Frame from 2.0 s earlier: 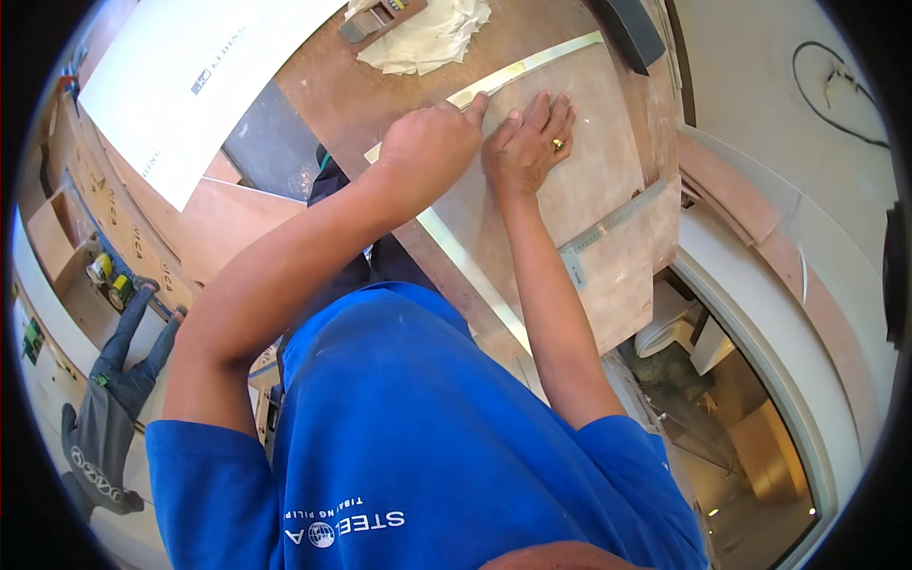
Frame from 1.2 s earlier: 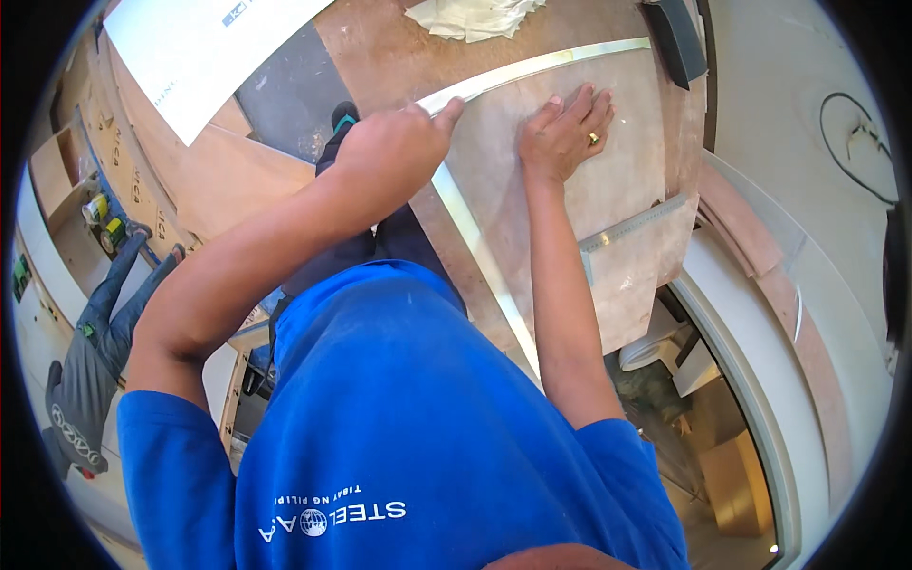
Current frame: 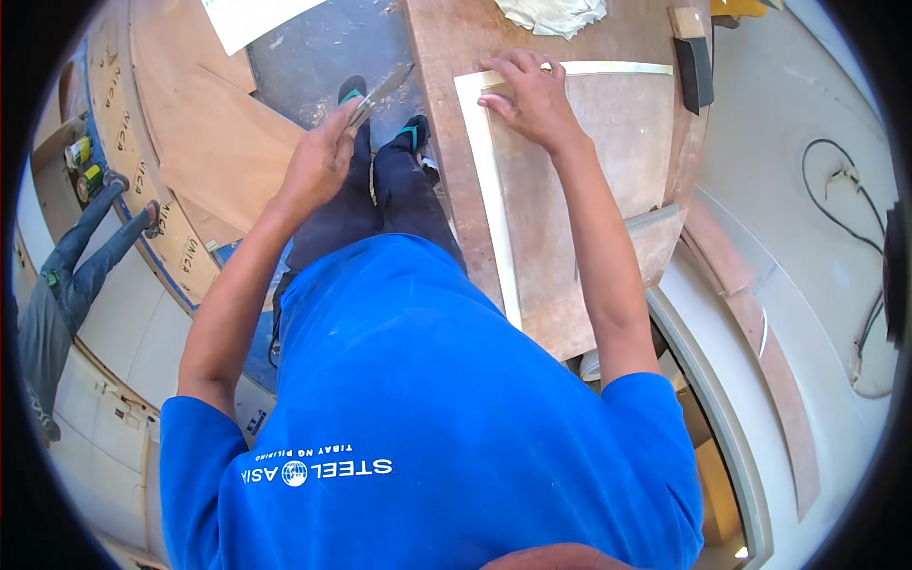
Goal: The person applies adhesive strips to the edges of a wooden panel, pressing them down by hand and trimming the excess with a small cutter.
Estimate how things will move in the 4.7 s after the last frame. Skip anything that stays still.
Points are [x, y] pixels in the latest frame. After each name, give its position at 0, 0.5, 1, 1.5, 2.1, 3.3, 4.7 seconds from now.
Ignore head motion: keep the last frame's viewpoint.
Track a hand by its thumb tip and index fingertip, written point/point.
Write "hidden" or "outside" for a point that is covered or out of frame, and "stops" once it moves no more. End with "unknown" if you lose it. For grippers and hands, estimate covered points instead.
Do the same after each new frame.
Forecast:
small metal utility cutter: [375, 97] [453, 90] [635, 64] [647, 65] hidden [370, 123] [649, 61]
left hand: [347, 133]/[357, 100] [411, 121]/[439, 86] [625, 78]/[638, 62] [636, 85]/[648, 67] [546, 85]/[577, 67] [340, 157]/[359, 111] [634, 69]/[649, 59]
right hand: [486, 99]/[486, 67] [571, 89]/[603, 72] [604, 103]/[633, 100] [603, 103]/[634, 99] [604, 100]/[634, 98] [510, 105]/[517, 62] [572, 105]/[605, 97]

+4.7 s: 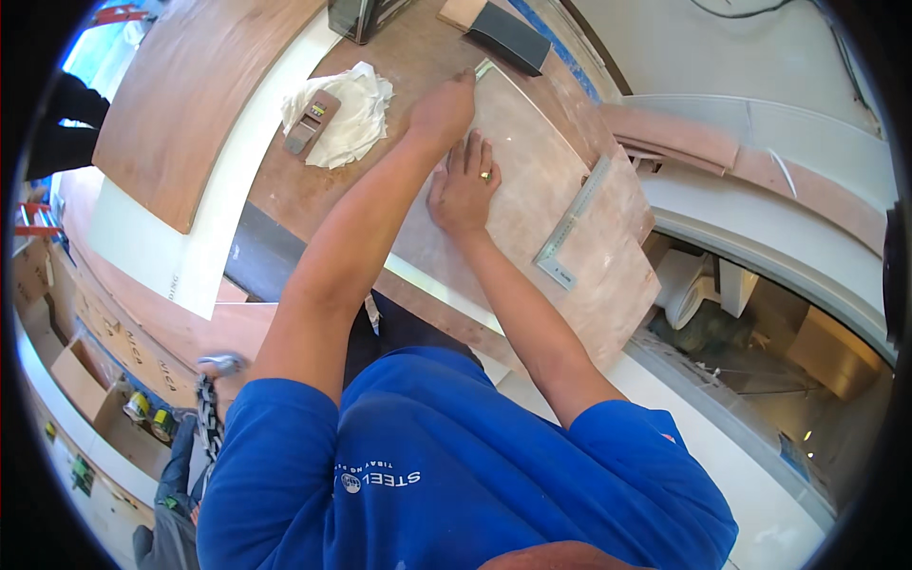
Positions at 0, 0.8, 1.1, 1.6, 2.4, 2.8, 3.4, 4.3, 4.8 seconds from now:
left hand: [459, 96]/[466, 72] [467, 108]/[470, 76] [468, 112]/[470, 78] [476, 108]/[475, 78] [465, 103]/[468, 76] [471, 105]/[472, 79] [464, 94]/[468, 69] [439, 110]/[440, 85] [459, 107]/[462, 75]

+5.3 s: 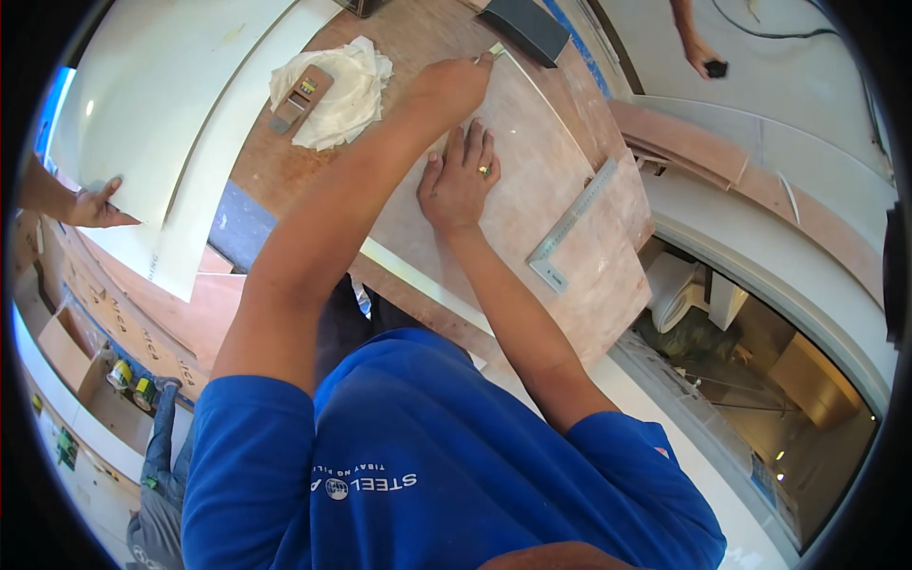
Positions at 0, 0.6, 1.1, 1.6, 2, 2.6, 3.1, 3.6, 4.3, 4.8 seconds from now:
small metal utility cutter: [480, 60] [480, 61] [458, 86] [432, 118] [393, 159] hidden hidden hidden [302, 281] [307, 302]
white edge strip along the panel's short side: [494, 51] [494, 51] [494, 51] [494, 51] [494, 51] [494, 51] [494, 51] [494, 51] [494, 51] [357, 184]
left hand: [467, 79]/[480, 57] [468, 81]/[477, 56] [456, 115]/[465, 73] [420, 162]/[424, 121] [372, 208]/[385, 162] [322, 298]/[329, 251] [321, 276]/[328, 225] [339, 251]/[354, 205] [287, 331]/[288, 281] [305, 332]/[293, 303]

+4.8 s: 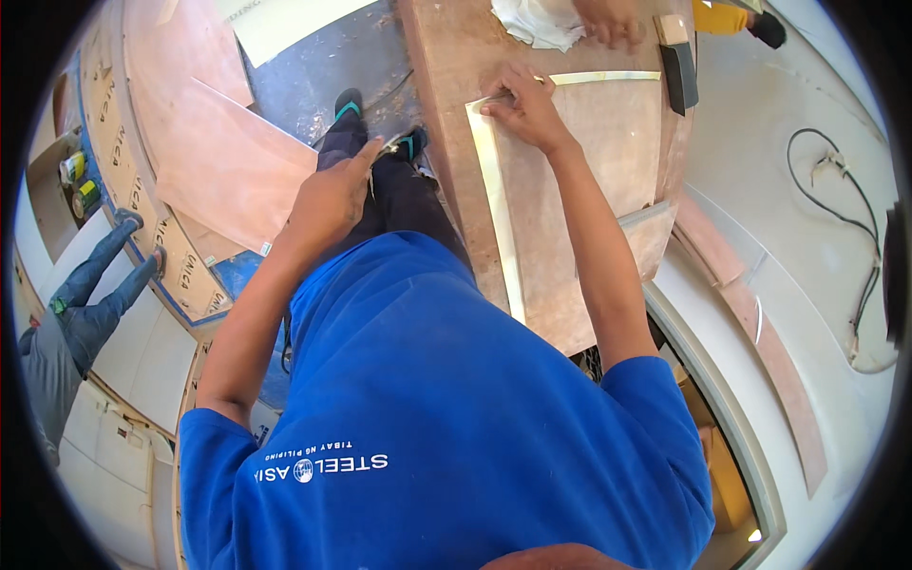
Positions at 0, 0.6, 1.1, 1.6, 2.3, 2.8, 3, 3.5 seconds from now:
small metal utility cutter: [389, 147] [425, 132] [431, 127] [473, 106] [478, 105] [425, 119] [441, 112] [518, 92]
white edge strip along the panel's short side: [567, 78] [569, 76] [586, 76] [586, 76] [585, 78] [582, 76] [584, 77] [538, 85]
left hand: [363, 176]/[373, 139] [403, 159]/[418, 133] [415, 148]/[425, 126] [438, 129]/[466, 105] [435, 129]/[466, 105] [384, 151]/[418, 113] [401, 143]/[436, 106] [478, 111]/[507, 92]
right hand: [483, 107]/[489, 90] [478, 91]/[481, 87] [524, 76]/[526, 72] [521, 77]/[526, 73] [523, 79]/[526, 78] [520, 79]/[522, 76] [520, 80]/[522, 78] [551, 77]/[551, 75]

